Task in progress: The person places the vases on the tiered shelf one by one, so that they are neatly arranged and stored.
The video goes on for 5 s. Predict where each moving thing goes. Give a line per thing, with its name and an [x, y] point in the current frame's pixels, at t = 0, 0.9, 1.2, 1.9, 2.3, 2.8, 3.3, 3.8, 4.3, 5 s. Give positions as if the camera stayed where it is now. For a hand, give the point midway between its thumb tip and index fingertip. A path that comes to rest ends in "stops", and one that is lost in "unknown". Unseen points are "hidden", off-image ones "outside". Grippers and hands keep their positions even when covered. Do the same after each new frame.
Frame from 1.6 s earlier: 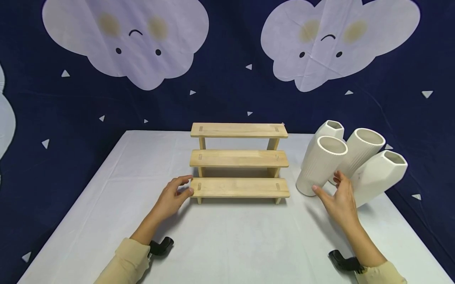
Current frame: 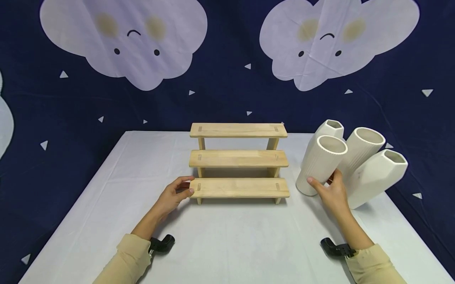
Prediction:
white ribbed cylindrical vase: [321, 166] [321, 165] [321, 165] [322, 166] [323, 166] [322, 162] [310, 158] [290, 151] [270, 145] [251, 138]
right hand: [321, 173] [319, 173] [318, 174] [319, 175] [320, 175] [318, 172] [306, 166] [286, 160] [268, 155] [248, 147]

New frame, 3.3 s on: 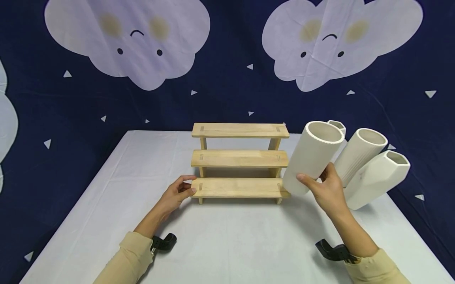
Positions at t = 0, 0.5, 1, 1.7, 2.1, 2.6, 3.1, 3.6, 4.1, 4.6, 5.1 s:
white ribbed cylindrical vase: [311, 159] [292, 152] [272, 146] [253, 138] [242, 134] [230, 131] [221, 131] [218, 130] [214, 129] stops
right hand: [307, 167] [288, 161] [269, 156] [250, 147] [240, 144] [230, 141] [221, 140] [219, 138] [216, 136] stops

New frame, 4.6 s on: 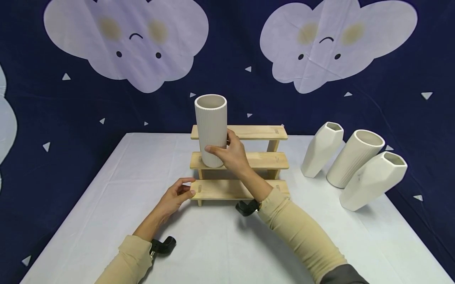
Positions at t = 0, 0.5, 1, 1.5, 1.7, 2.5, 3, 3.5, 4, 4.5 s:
right hand: [213, 137] [213, 137] [218, 139] [233, 142] [238, 143] [262, 155] [277, 162] [292, 169] [306, 177] [320, 183]

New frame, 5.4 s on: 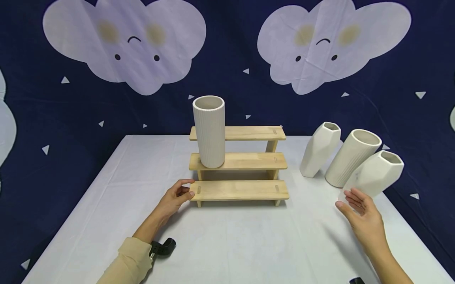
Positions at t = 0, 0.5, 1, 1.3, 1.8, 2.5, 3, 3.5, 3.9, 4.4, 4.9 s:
right hand: [346, 195] [357, 200] [366, 203] [372, 204] [373, 200] [370, 195] [365, 191] [361, 188] stops

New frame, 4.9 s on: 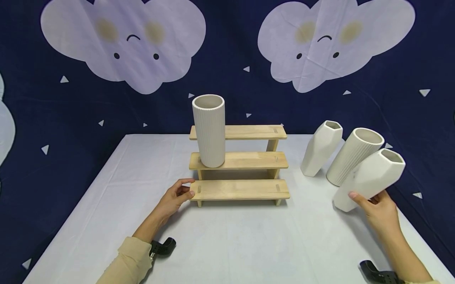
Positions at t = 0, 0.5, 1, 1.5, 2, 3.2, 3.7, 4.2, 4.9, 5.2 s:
white faceted vase: [370, 179] [363, 176] [355, 171] [345, 163] [331, 154] [297, 136] [286, 132] [277, 130] [273, 128] [271, 127]
right hand: [360, 189] [351, 187] [343, 182] [332, 176] [319, 166] [287, 148] [277, 144] [271, 142] [268, 139] [267, 139]

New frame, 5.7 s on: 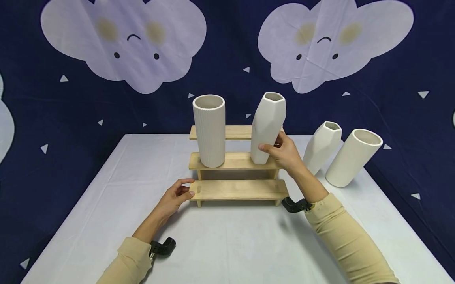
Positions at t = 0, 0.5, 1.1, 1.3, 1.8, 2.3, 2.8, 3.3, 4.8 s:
right hand: [264, 139] [264, 139] [270, 142] [273, 142] [284, 145] [304, 154] [320, 164] [331, 170] [336, 173]

